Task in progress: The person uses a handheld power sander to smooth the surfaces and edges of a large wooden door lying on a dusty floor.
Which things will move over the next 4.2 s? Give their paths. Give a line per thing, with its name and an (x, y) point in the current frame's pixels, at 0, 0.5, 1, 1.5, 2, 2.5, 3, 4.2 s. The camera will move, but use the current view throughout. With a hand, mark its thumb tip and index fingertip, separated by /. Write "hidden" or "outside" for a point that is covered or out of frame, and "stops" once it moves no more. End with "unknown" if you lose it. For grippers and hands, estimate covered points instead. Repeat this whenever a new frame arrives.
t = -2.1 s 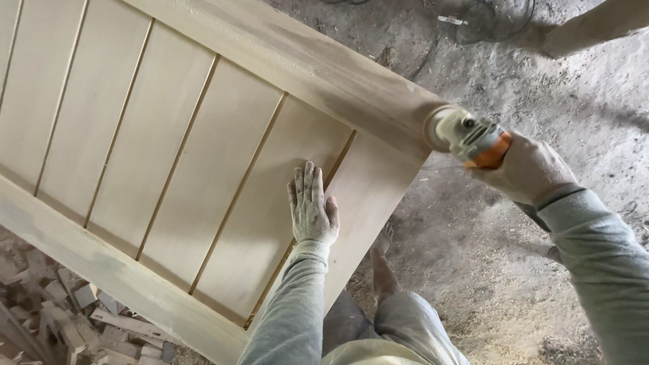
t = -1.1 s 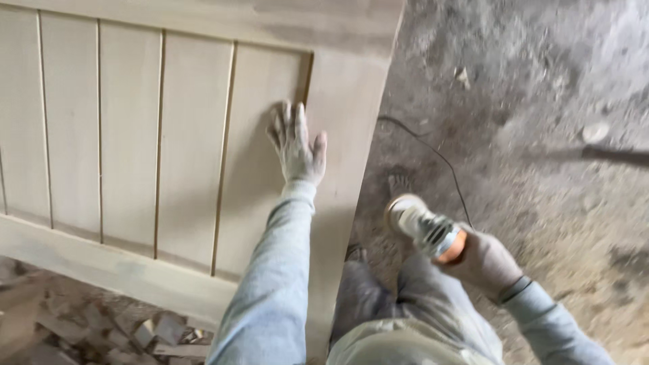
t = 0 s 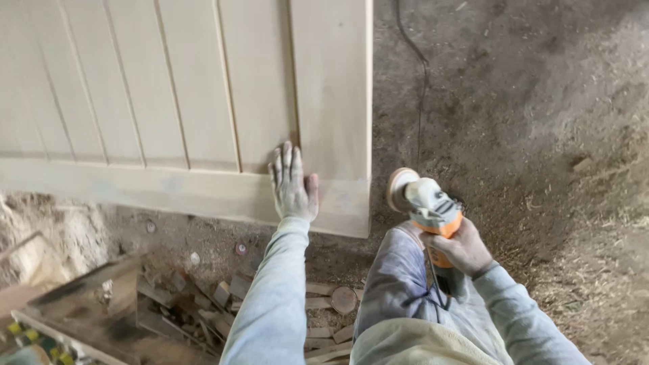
orange and grey corded power sander: (434, 210) (550, 212) (591, 58) outside outside outside outside outside
left hand: (314, 170)/(294, 144) (311, 171)/(296, 149) (310, 169)/(275, 147) (289, 107)/(261, 133) outside/(284, 23) outside/(277, 13) outside/(324, 2) outside
right hand: (426, 239)/(430, 218) (528, 237)/(536, 213) unknown

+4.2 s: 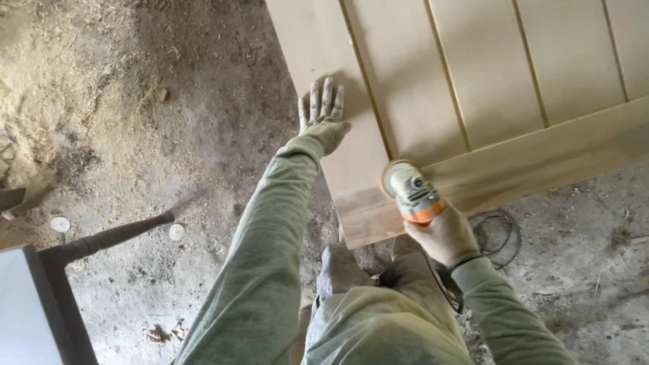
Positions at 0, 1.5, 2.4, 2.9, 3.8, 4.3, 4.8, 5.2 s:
orange and grey corded power sander: (417, 199) (446, 189) (373, 225) (392, 261) (521, 230) (588, 204) (436, 237) (371, 249)
right hand: (407, 225)/(415, 211) (434, 214)/(440, 202) (372, 251)/(384, 233) (393, 283)/(407, 266) (509, 254)/(522, 242) (562, 215)/(575, 214) (429, 259)/(448, 248) (379, 267)/(390, 255)

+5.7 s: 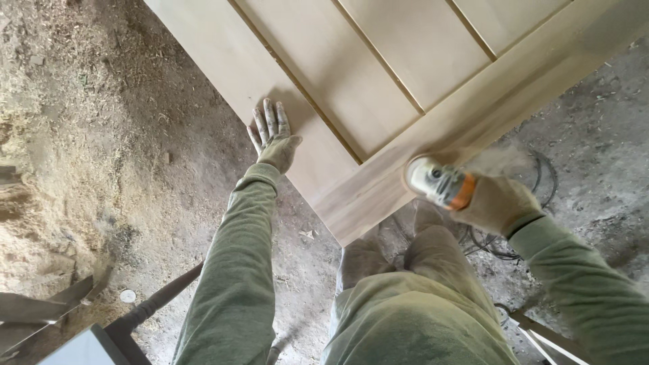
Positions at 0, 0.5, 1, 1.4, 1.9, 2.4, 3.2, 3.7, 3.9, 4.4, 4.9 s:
orange and grey corded power sander: (446, 186) (560, 113) (435, 176) (353, 233) (456, 191) (638, 66) outside (598, 77) outside outside outside
left hand: (299, 138)/(277, 100) (297, 138)/(274, 101) (300, 138)/(276, 99) (298, 136)/(277, 98) (339, 167)/(315, 142) (368, 171)/(327, 166) (362, 154)/(321, 166) (365, 155)/(321, 168) stops
right hand: (453, 208)/(464, 193) (542, 143)/(565, 138) (426, 201)/(436, 189) (360, 257)/(370, 238) (462, 212)/(474, 186) (635, 95)/(647, 73) outside (602, 103)/(608, 87) outside outside outside

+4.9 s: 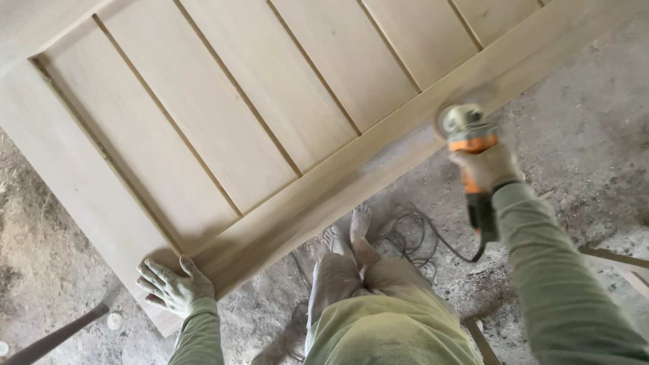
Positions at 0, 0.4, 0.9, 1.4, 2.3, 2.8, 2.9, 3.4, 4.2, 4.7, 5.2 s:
orange and grey corded power sander: (471, 135) (401, 185) (494, 132) (476, 133) (479, 143) (415, 184) (394, 198) (317, 232) (474, 127) (374, 191) (370, 176)
right hand: (455, 156)/(472, 150) (400, 207)/(405, 193) (486, 156)/(503, 151) (462, 156)/(475, 151) (473, 165)/(485, 160) (406, 206)/(414, 196) (387, 223)/(391, 211) (321, 249)/(327, 234) (457, 151)/(473, 149) (368, 217)/(373, 204) (370, 195)/(369, 184)

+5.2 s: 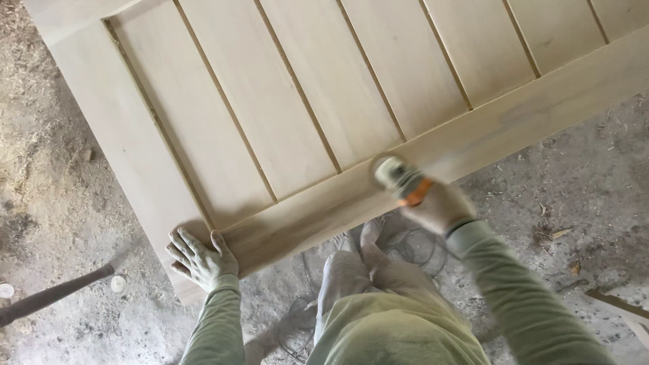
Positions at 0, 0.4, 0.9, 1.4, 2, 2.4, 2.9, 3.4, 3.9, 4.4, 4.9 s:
orange and grey corded power sander: (407, 184) (505, 127) (407, 164) (324, 223) (479, 156) (568, 107) (626, 65) (507, 117) (528, 134) (576, 121) outside
left hand: (215, 228)/(177, 230) (214, 227)/(177, 230) (216, 229)/(178, 230) (217, 231)/(179, 230) (311, 200)/(278, 183) (335, 179)/(300, 168) (338, 184)/(303, 170) (342, 181)/(306, 168) stops
right hand: (404, 203)/(404, 192) (485, 150)/(499, 150) (398, 192)/(404, 184) (330, 245)/(344, 224) (478, 181)/(491, 167) (563, 133)/(576, 120) (602, 86)/(608, 83) (503, 136)/(504, 130) (525, 148)/(524, 131) (573, 141)/(581, 129) (631, 96)/(648, 96)

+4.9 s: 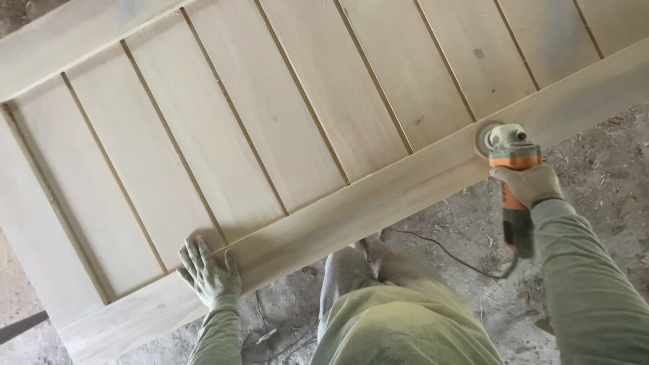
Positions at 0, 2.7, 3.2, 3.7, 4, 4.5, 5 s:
orange and grey corded power sander: (513, 154) (519, 169) (486, 170) (406, 230) (490, 196) (510, 180) (385, 237)
right hand: (495, 173)/(514, 172) (507, 190)/(525, 188) (473, 191)/(482, 183) (413, 248)/(421, 237) (482, 213)/(494, 207) (493, 203)/(504, 201) (382, 258)/(393, 245)

